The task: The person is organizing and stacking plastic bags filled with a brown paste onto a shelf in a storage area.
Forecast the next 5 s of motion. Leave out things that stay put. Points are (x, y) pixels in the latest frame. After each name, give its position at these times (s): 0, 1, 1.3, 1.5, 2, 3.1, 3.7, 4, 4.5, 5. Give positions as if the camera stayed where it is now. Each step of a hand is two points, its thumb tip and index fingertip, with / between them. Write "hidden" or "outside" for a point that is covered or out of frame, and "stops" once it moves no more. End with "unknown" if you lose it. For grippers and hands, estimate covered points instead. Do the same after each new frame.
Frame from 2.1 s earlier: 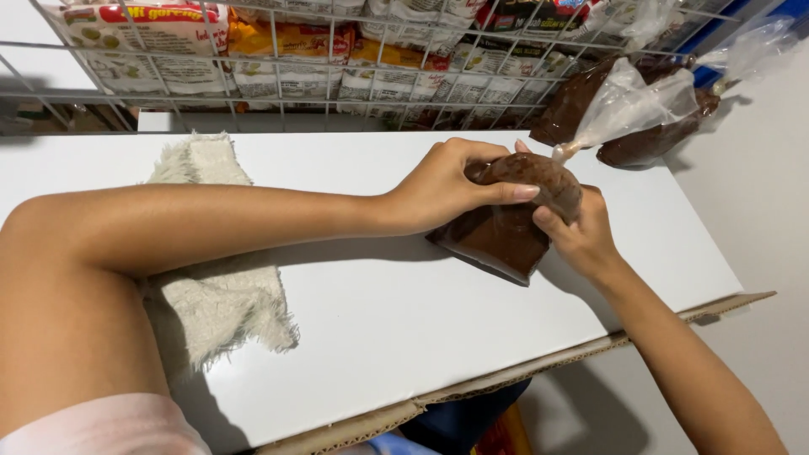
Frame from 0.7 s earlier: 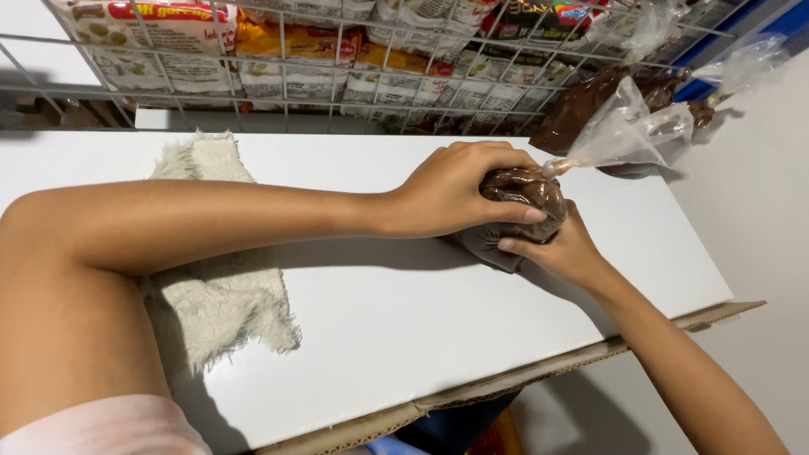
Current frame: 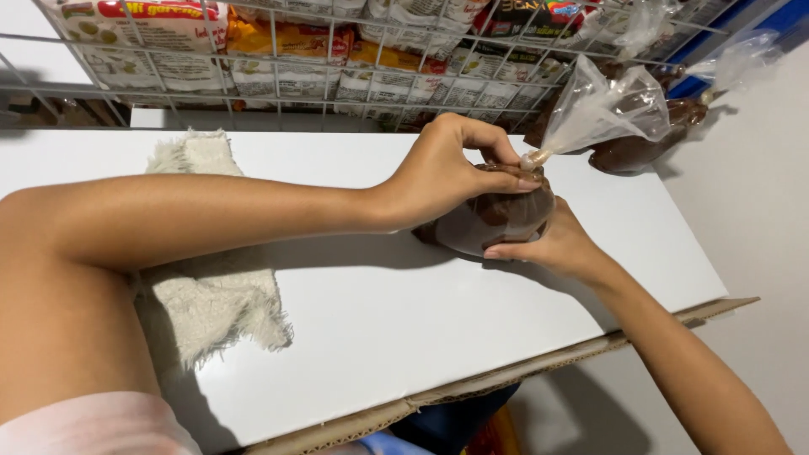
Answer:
knotted plastic bag of brown paste: (496, 215) (590, 134) (606, 126) (608, 123) (610, 120) (610, 120) hidden hidden hidden hidden
left hand: (537, 185)/(531, 169) (648, 97)/(625, 88) (572, 179)/(586, 188) (551, 172)/(568, 183) (573, 194)/(586, 192) (719, 229)/(736, 261) outside outside outside outside
right hand: (483, 248)/(502, 193) (583, 168)/(580, 184) (604, 193)/(605, 193) (584, 186)/(585, 180) (639, 226)/(637, 205) outside outside outside outside outside

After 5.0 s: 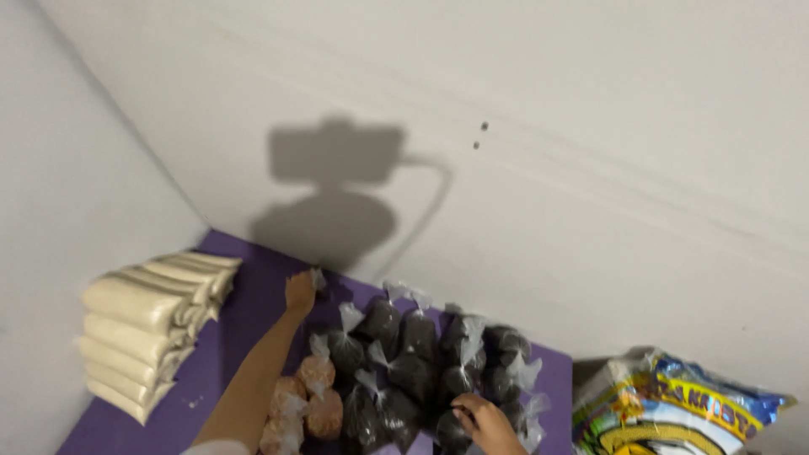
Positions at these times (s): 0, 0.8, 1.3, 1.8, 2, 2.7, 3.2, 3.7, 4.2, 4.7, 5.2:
knotted plastic bag of brown paste: (313, 284) (366, 336) outside outside outside outside outside outside hidden hidden hidden
left hand: (306, 279)/(309, 281) (472, 286)/(470, 272) outside outside outside outside outside outside unknown
right hand: (454, 411)/(450, 407) (363, 351)/(401, 260) outside/(522, 401) outside outside outside outside outside unknown

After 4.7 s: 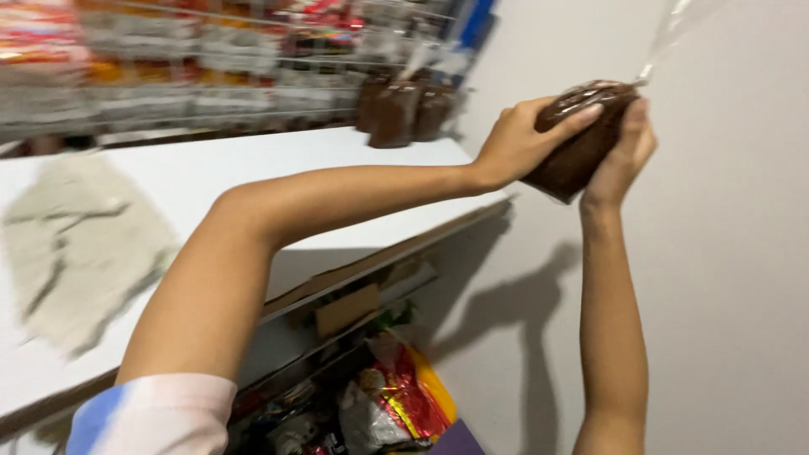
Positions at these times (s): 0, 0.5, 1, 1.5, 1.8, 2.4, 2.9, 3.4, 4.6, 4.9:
knotted plastic bag of brown paste: (582, 139) (425, 127) (436, 126) (435, 128) (435, 128) (435, 127) (435, 127) (439, 133) (448, 118) (449, 111)
left hand: (602, 112)/(588, 111) (435, 155)/(421, 114) (442, 154)/(431, 128) (436, 156)/(421, 131) (442, 153)/(425, 137) (441, 144)/(425, 137) (443, 143)/(426, 134) (444, 157)/(427, 138) (447, 165)/(455, 154) (443, 158)/(463, 151)
right hand: (643, 93)/(600, 103) (431, 104)/(436, 111) (439, 95)/(442, 93) (442, 96)/(441, 97) (422, 124)/(423, 110) (426, 137)/(429, 126) (426, 121)/(437, 129) (447, 97)/(443, 107) (469, 71)/(472, 78) (474, 69)/(475, 71)

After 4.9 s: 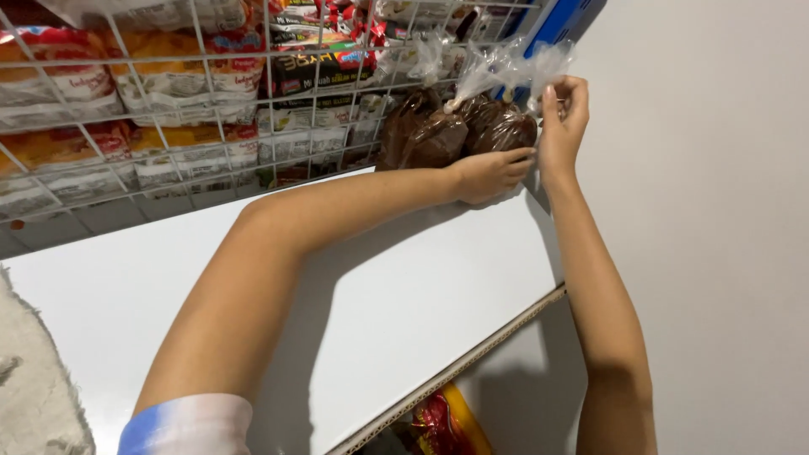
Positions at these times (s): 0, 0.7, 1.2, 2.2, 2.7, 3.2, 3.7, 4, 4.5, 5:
knotted plastic bag of brown paste: (506, 136) (503, 154) (501, 192) (366, 238) (343, 228) stops
plump plastic bag of brown paste: (485, 120) (485, 120) (485, 120) (499, 202) (449, 304) (432, 312) (434, 306) stops
left hand: (494, 195)/(521, 184) (520, 227)/(507, 220) (529, 211)/(519, 132) (376, 181)/(355, 179) (504, 286)/(489, 272) (507, 266)/(487, 257) (516, 254)/(511, 264) (508, 247)/(518, 261) (491, 263)/(483, 293) (496, 253)/(490, 280)
right hand: (550, 86)/(550, 88) (544, 59)/(619, 57) (538, 119)/(527, 140) (539, 125)/(541, 144) (519, 237)/(528, 249) (513, 229)/(518, 227) (514, 225)/(509, 238) (519, 225)/(509, 232) (547, 232)/(526, 246) (579, 303)/(513, 207)

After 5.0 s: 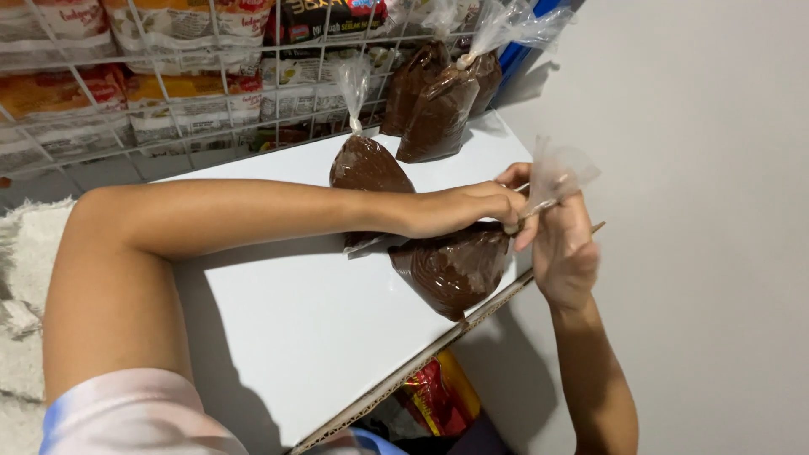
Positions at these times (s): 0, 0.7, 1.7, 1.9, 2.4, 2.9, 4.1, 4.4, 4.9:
plump plastic bag of brown paste: (455, 268) (457, 267) (458, 271) (461, 271) (464, 264) (467, 264) (504, 217) (512, 188) (497, 111)
left hand: (519, 217)/(512, 243) (519, 223)/(506, 238) (517, 257)/(485, 272) (527, 251)/(507, 287) (505, 195)/(523, 203) (507, 210)/(530, 202) (504, 234)/(480, 200) (502, 206)/(500, 151) (468, 156)/(472, 142)
right hand: (608, 262)/(533, 171) (556, 173)/(515, 207) (575, 208)/(572, 261) (571, 197)/(574, 254) (580, 198)/(550, 248) (592, 224)/(558, 265) (489, 243)/(494, 217) (512, 206)/(515, 176) (497, 126)/(496, 97)

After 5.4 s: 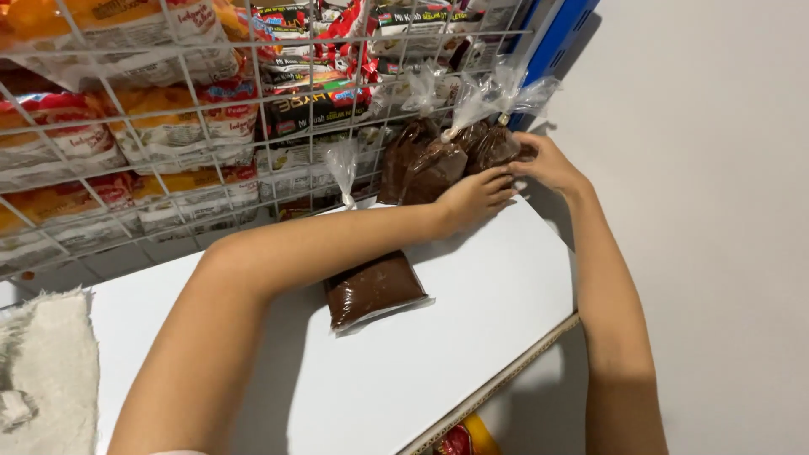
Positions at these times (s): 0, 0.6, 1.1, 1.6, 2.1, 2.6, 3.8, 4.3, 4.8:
knotted plastic bag of brown paste: (432, 173) (432, 173) (430, 181) (465, 172) (544, 214) (498, 189) (503, 170) (483, 199) (483, 199)
plump plastic bag of brown paste: (494, 154) (485, 151) (478, 155) (494, 142) (487, 164) (472, 169) stops
left hand: (493, 217)/(510, 202) (489, 203)/(517, 188) (494, 207)/(516, 191) (509, 244)/(539, 235) (489, 216)/(506, 205) (525, 266)/(528, 264) (518, 226)/(533, 201) (528, 360)/(518, 326) (497, 356)/(487, 308)
right hand: (506, 166)/(507, 141) (490, 142)/(495, 140) (439, 142)/(457, 145) (529, 114)/(521, 120) (603, 150)/(587, 160) (536, 128)/(532, 140) (553, 135)/(579, 125) (491, 191)/(486, 194) (417, 110)/(430, 116)

